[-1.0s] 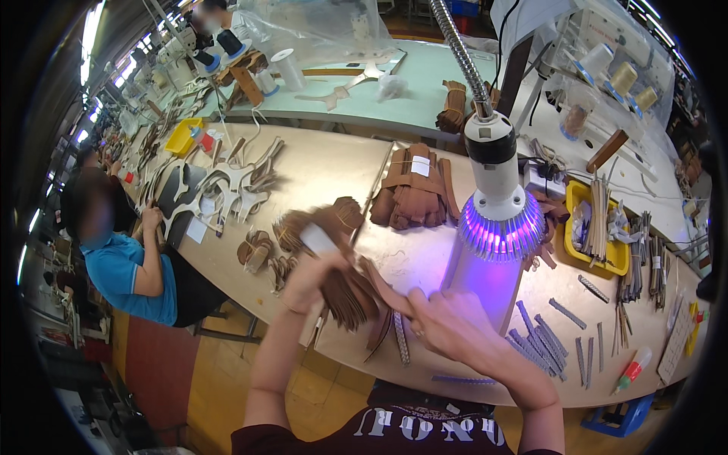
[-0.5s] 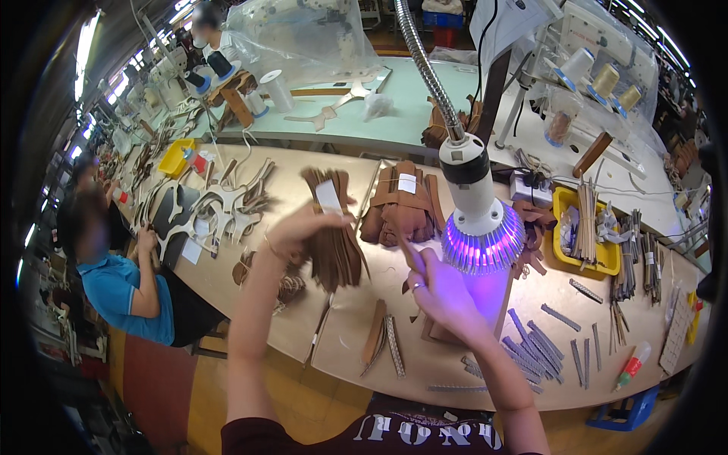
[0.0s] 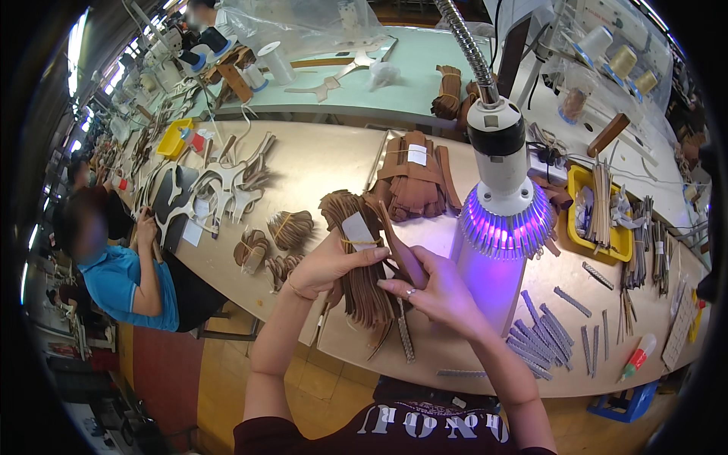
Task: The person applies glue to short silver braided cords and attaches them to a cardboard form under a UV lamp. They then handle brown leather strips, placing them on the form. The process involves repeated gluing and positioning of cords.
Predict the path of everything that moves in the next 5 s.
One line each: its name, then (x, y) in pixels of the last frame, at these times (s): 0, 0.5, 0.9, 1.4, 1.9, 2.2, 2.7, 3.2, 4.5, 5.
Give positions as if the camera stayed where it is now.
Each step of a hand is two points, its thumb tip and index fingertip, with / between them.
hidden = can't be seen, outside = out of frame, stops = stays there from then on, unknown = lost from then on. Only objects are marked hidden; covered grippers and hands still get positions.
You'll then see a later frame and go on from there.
banded bundle of brown strips with white label: (357, 257) (288, 232) (322, 180) (381, 122) (358, 162) stops
long tan-brown leather strip: (400, 253) (399, 284) (402, 271) (401, 282) (398, 270) (397, 271) (386, 270) (353, 266) (364, 260) (364, 260)
brown leather strip: hidden hidden (439, 255) (437, 259) (436, 259) (436, 257) (436, 257) (441, 255) (414, 256) (478, 302)
left hand: (382, 251)/(381, 227) (303, 206)/(303, 201) (350, 168)/(333, 149) (387, 142)/(376, 118) (341, 194)/(327, 172) (383, 280)/(370, 263) (389, 278)/(391, 268) (357, 254)/(353, 238) (410, 270)/(411, 254) (460, 288)/(463, 271)
right hand: (386, 281)/(403, 263) (431, 303)/(426, 289) (429, 281)/(434, 256) (427, 292)/(429, 282) (416, 283)/(421, 281) (412, 283)/(418, 281) (408, 282)/(411, 279) (431, 271)/(433, 263) (430, 273)/(436, 267) (500, 315)/(508, 304)

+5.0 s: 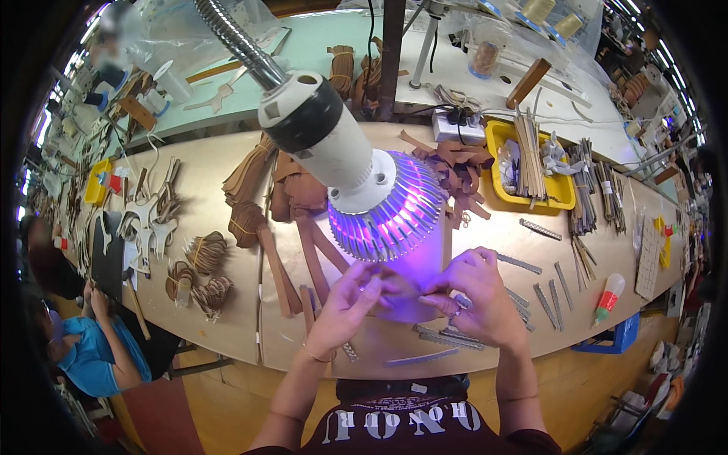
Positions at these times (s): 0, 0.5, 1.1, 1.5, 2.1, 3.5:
brown leather strip: (400, 291) (419, 269) (421, 277) (435, 297) (430, 292) (416, 279)
left hand: (376, 280)/(379, 260) (376, 265)/(365, 247) (376, 282)/(359, 254) (440, 309)/(438, 267) (387, 297)/(387, 285) (354, 301)/(362, 279)
right hand: (427, 302)/(431, 289) (459, 283)/(454, 277) (455, 286)/(455, 278) (453, 314)/(453, 300) (476, 280)/(489, 262) (488, 281)/(491, 273)

